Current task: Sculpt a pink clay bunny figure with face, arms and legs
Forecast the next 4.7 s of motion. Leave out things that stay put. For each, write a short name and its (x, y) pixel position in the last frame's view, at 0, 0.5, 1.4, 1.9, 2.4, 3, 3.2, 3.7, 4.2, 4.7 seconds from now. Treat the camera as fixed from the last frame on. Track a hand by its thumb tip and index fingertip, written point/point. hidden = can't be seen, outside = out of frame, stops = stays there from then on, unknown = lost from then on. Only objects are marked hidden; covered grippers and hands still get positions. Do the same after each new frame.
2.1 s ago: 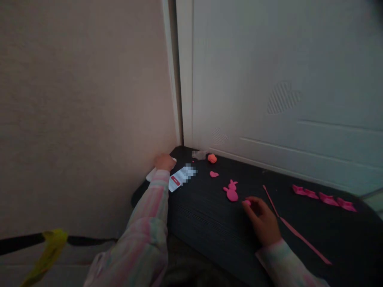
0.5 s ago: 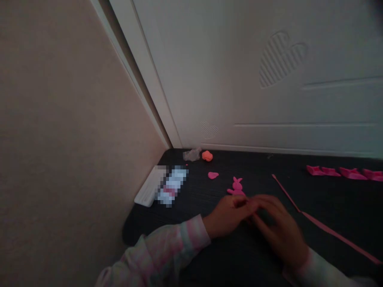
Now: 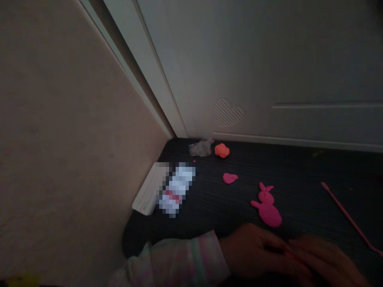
small oblong pink clay piece: (291, 256) (296, 258) (313, 275) (309, 267) (307, 270) (307, 270) (308, 272) hidden hidden hidden
left hand: (302, 273)/(310, 272) (303, 269)/(314, 267) (324, 279)/outside (323, 283)/outside (318, 285)/outside (315, 282)/outside (315, 284)/outside (312, 278)/(312, 279) (313, 281)/(311, 280) (313, 283)/(313, 284)
right hand: (293, 273)/(283, 255) (297, 269)/(288, 245) (305, 279)/(304, 258) (307, 273)/(304, 257) (319, 285)/(304, 261) (302, 273)/(294, 258) (302, 270)/(293, 259) (300, 266)/(287, 251) (298, 268)/(286, 255) (298, 269)/(288, 258)

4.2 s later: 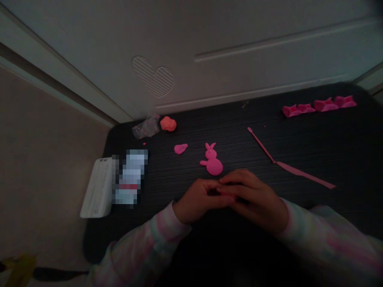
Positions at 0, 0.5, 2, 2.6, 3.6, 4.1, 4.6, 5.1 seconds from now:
left hand: (236, 202)/(236, 202) (236, 203)/(238, 204) (238, 204)/(238, 201) (232, 194)/(234, 191) (224, 185)/(227, 187) (227, 192)/(225, 178) (227, 192)/(224, 182) (225, 188)/(217, 166)
right hand: (227, 198)/(218, 193) (227, 199)/(219, 195) (226, 198)/(223, 197) (231, 194)/(226, 188) (232, 190)/(229, 182) (233, 190)/(228, 181) (233, 191)/(226, 182) (230, 193)/(226, 177)

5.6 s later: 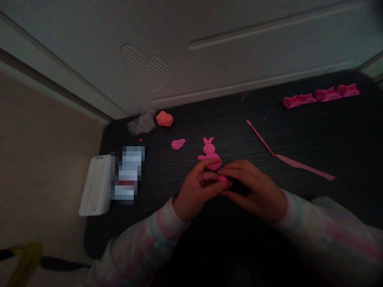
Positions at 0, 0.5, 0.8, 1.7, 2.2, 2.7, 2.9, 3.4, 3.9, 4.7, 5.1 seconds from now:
small oblong pink clay piece: (223, 179) (225, 183) (228, 185) (228, 186) (225, 177) (224, 179) stops
left hand: (228, 187)/(218, 164) (230, 189)/(221, 164) (224, 184)/(224, 160) (228, 188)/(225, 159) (228, 188)/(222, 165) (227, 185)/(224, 181) (229, 185)/(225, 183) (231, 189)/(231, 180) (225, 186)/(229, 181) (229, 188)/(228, 183) (228, 188)/(224, 182)
right hand: (224, 190)/(220, 177) (224, 189)/(220, 181) (225, 193)/(222, 180) (224, 198)/(222, 180) (232, 178)/(226, 176) (227, 182)/(225, 184) (230, 180)/(230, 187) (228, 179)/(230, 185) (229, 177)/(230, 185) (227, 180)/(229, 185) (226, 181)/(227, 185)

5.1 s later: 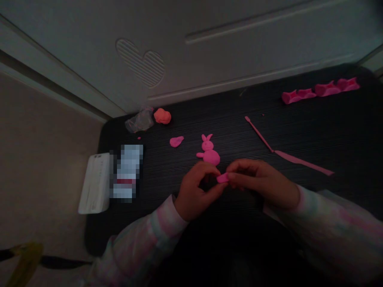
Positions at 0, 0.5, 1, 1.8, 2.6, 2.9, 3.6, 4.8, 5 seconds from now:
small oblong pink clay piece: (223, 179) (223, 179) (223, 178) (232, 164) (232, 164) (233, 169) (223, 171) (222, 168) (222, 168)
left hand: (225, 184)/(222, 178) (225, 185)/(224, 177) (225, 184)/(225, 179) (199, 163)/(205, 161) (199, 164)/(204, 155) (200, 166)/(204, 151) (202, 165)/(210, 158) (209, 171)/(218, 163) (208, 171)/(216, 161)
right hand: (224, 177)/(225, 181) (225, 178)/(226, 181) (225, 176)/(226, 182) (244, 162)/(233, 152) (241, 165)/(234, 164) (236, 177)/(232, 166) (222, 178)/(225, 170) (220, 172)/(224, 167) (219, 176)/(222, 164)

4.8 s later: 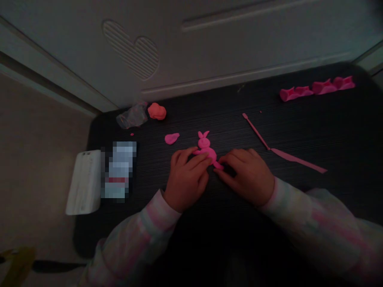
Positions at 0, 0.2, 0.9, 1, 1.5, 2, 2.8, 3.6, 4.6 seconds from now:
pink clay bunny figure: (206, 150) (207, 151) (207, 150) (207, 150) (206, 150) (206, 150) (205, 158) (210, 179) (208, 179)
small oblong pink clay piece: (218, 166) (219, 166) (219, 166) (219, 166) (218, 166) (219, 166) (217, 153) (224, 162) (220, 161)
left hand: (206, 170)/(214, 161) (204, 170)/(212, 159) (204, 169)/(215, 160) (205, 169)/(215, 160) (204, 170)/(214, 162) (205, 170)/(214, 162) (200, 168)/(207, 156) (217, 174)/(217, 168) (215, 172)/(214, 167)
right hand: (216, 171)/(220, 165) (215, 175)/(219, 162) (216, 166)/(219, 167) (216, 166)/(219, 167) (216, 167)/(219, 167) (215, 169)/(219, 166) (221, 174)/(221, 155) (220, 167)/(220, 165) (218, 169)/(216, 168)

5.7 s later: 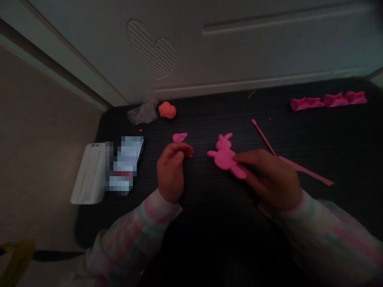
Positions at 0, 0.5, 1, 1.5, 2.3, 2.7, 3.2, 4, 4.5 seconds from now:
pink clay bunny figure: (225, 155) (218, 160) (219, 160) (220, 162) (219, 159) (218, 167) stops
small oblong pink clay piece: (239, 172) (232, 174) (231, 174) (234, 176) (230, 173) (230, 182) stops
teardrop-shaped pink clay lump: (180, 137) (181, 137) (195, 148) (197, 153) (176, 141) (186, 181) (224, 220) (227, 213) (232, 225)
left hand: (183, 152)/(189, 148) (182, 142)/(181, 132) (200, 153)/(198, 143) (201, 152)/(200, 148) (182, 142)/(178, 138) (188, 164)/(185, 168) (226, 214)/(220, 191) (233, 224)/(233, 206) (223, 219)/(222, 189)
right hand: (240, 169)/(232, 164) (240, 164)/(225, 164) (230, 168)/(225, 159) (237, 164)/(232, 154) (220, 172)/(220, 151) (236, 178)/(237, 158) (229, 228)/(217, 212) (221, 224)/(212, 218) (236, 231)/(222, 215)

